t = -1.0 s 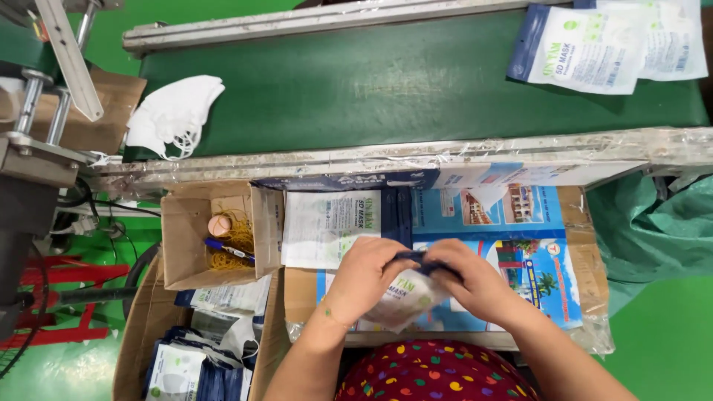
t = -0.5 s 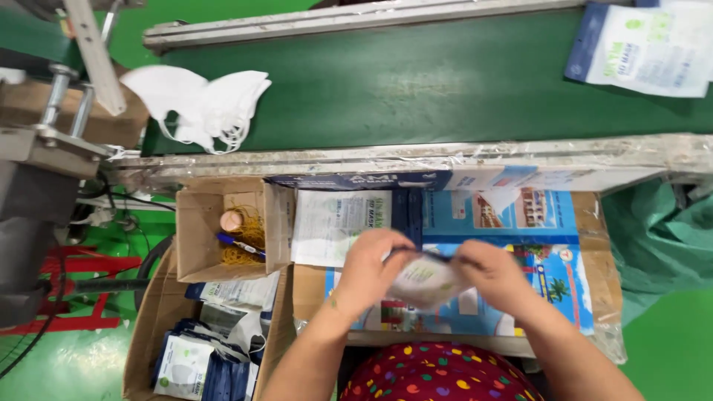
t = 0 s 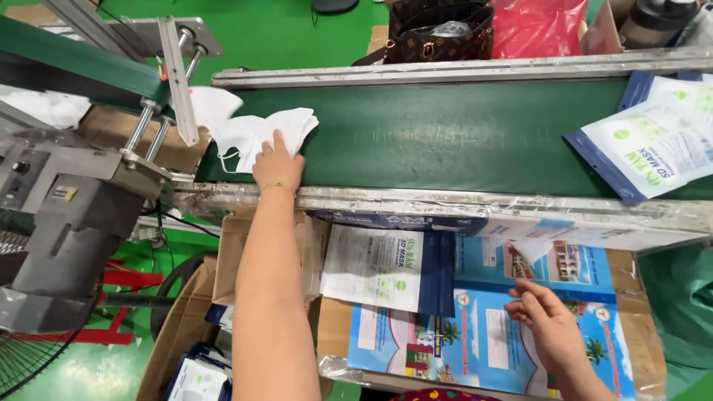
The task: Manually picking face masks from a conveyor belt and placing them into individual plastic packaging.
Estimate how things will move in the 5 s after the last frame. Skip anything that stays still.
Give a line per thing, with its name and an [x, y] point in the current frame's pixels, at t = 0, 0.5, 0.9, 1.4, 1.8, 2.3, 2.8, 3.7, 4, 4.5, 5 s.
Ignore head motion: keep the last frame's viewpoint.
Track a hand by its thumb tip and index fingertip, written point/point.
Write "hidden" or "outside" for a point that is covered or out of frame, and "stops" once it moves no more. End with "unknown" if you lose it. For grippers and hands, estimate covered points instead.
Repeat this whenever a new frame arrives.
stack of white face masks: [271, 136] [455, 231] [510, 279] [514, 297] [528, 320] [535, 286] [491, 302] hidden hidden hidden hidden
white and navy mask pouch: [385, 268] [385, 268] [385, 268] [385, 268] [385, 268] [386, 266] [438, 267] [471, 304] [476, 335] [481, 318] outside
left hand: [295, 158]/[276, 135] [416, 248]/[424, 239] [461, 293]/[468, 285] [472, 316]/[490, 272] [473, 321]/[497, 293] [423, 276]/[418, 258] [455, 310]/[446, 304] [434, 275]/[429, 276] [458, 313]/[453, 307] [460, 312]/[457, 304] [410, 258]/[403, 240]
right hand: [529, 296]/[520, 283] [518, 286]/[510, 235] [513, 317]/[520, 265] [483, 320]/[497, 282] [502, 329]/[494, 316] [529, 312]/[530, 303] [470, 306]/[473, 294] [470, 335]/[477, 313] [476, 331]/[477, 305] [477, 326]/[485, 325] [518, 269]/[514, 257]

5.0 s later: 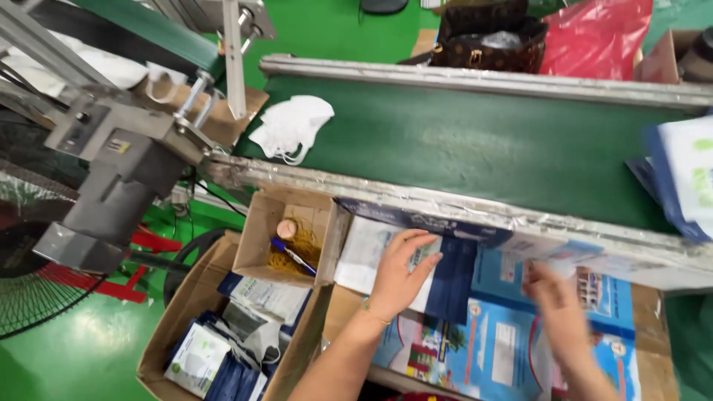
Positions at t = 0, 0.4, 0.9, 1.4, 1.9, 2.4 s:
stack of white face masks: [292, 126] [315, 124] [431, 188] [512, 287] [502, 289] [527, 307]
left hand: [434, 254]/[430, 234] [368, 151]/[348, 109] [404, 201]/[410, 187] [476, 289]/[484, 278] [475, 289]/[483, 282] [499, 317]/[498, 259]
right hand: [539, 285]/[536, 272] [483, 312]/[485, 301] [498, 303]/[495, 282] [535, 331]/[541, 283] [523, 334]/[532, 325] [524, 325]/[534, 311]

